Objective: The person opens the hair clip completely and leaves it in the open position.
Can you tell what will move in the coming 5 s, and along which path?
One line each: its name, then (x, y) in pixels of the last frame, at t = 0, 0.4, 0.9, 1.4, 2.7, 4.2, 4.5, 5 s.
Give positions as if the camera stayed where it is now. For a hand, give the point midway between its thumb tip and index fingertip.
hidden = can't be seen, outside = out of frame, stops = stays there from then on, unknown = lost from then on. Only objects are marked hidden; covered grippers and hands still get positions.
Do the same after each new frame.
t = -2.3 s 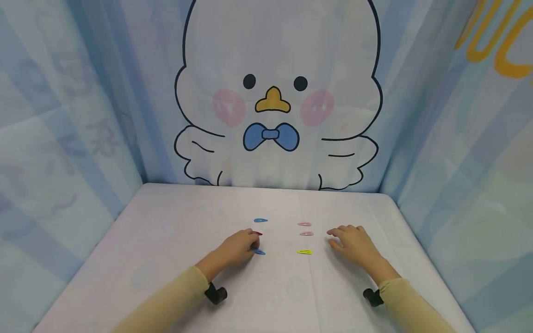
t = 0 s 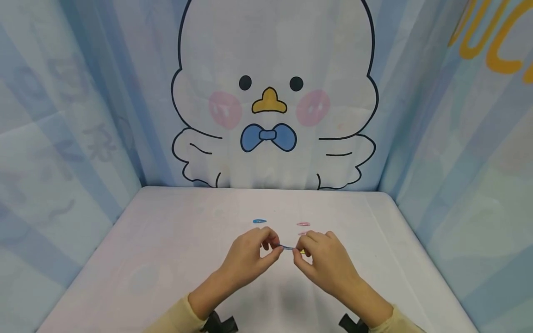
blue snap hair clip: (286, 248) (286, 247) (286, 246) (283, 244) (275, 244) (260, 252) stops
left hand: (281, 246) (280, 246) (284, 246) (281, 244) (270, 245) (256, 253) stops
right hand: (299, 251) (298, 252) (301, 250) (292, 248) (295, 245) (309, 252) stops

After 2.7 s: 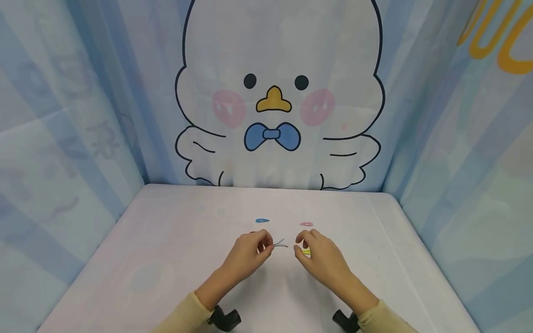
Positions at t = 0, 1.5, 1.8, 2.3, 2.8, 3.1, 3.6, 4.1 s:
blue snap hair clip: (278, 244) (263, 252) stops
yellow snap hair clip: (306, 252) (307, 252) (307, 253) (305, 251) (300, 251) (294, 252) (287, 257) (291, 255)
left hand: (274, 245) (259, 253) (259, 253) (260, 253) (265, 253) (275, 252) (285, 256) (287, 253)
right hand: (299, 246) (313, 253) (313, 254) (310, 252) (305, 251) (299, 252) (293, 256) (296, 255)

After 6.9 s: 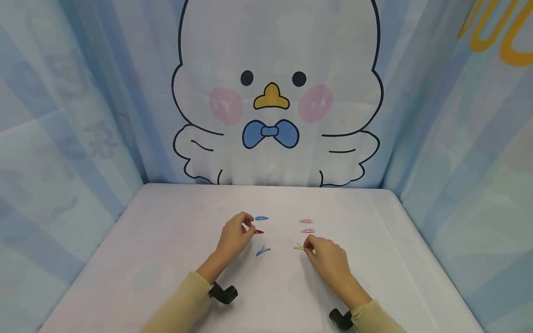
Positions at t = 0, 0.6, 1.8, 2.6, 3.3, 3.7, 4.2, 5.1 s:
red snap hair clip: (258, 231) (256, 231) (257, 231) (280, 247) (283, 249) (281, 248) (280, 242) (281, 238)
left hand: (257, 223) (255, 226) (257, 231) (278, 246) (280, 248) (279, 249) (277, 244) (280, 240)
right hand: (307, 248) (309, 251) (311, 251) (292, 242) (291, 253) (291, 252) (288, 244) (291, 242)

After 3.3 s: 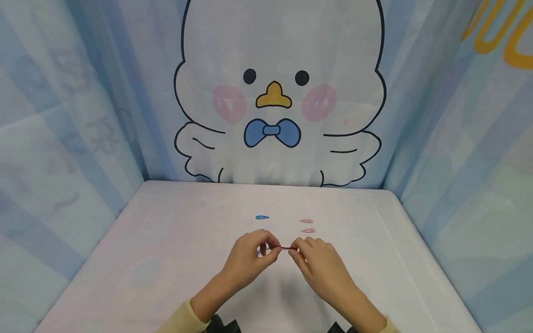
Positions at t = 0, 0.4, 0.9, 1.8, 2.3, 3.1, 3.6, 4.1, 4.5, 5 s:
red snap hair clip: (285, 248) (284, 247) (283, 241) (284, 237) (282, 238) (265, 236) stops
left hand: (281, 247) (280, 248) (279, 243) (281, 239) (279, 239) (263, 235) stops
right hand: (293, 252) (292, 251) (289, 243) (292, 242) (296, 244) (315, 237) (315, 232) (311, 227) (311, 232) (313, 235)

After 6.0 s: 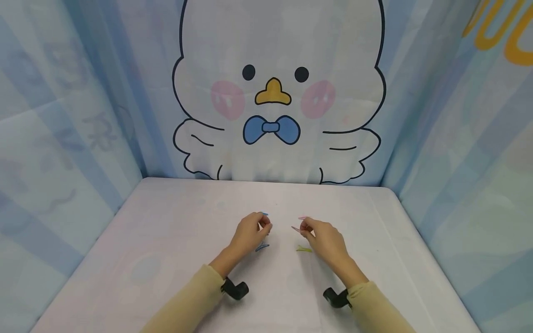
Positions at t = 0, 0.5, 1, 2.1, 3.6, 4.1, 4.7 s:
pink snap hair clip: (297, 229) (291, 231) (292, 226) (292, 219) (306, 227) (305, 231) (305, 234)
left hand: (272, 225) (287, 228) (287, 225) (285, 221) (264, 214) (261, 215) (260, 214)
right hand: (303, 232) (297, 233) (298, 228) (299, 222) (313, 227) (312, 231) (309, 233)

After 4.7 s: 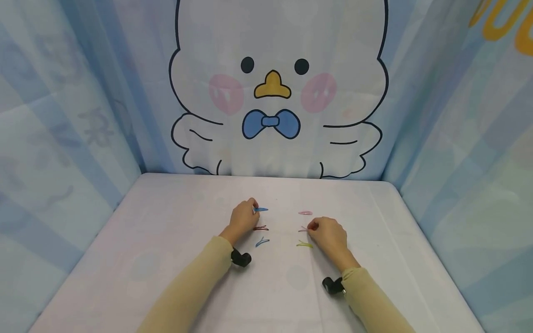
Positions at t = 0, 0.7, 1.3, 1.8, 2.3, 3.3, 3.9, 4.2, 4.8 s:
blue snap hair clip: (261, 209) (261, 212) (261, 212) (267, 215) (280, 222) (289, 229) (288, 222) (291, 220) (293, 217)
left hand: (260, 210) (258, 212) (258, 213) (264, 214) (277, 221) (285, 230) (286, 225) (285, 226) (285, 219)
right hand: (310, 229) (310, 231) (310, 229) (309, 228) (290, 227) (293, 231) (295, 228) stops

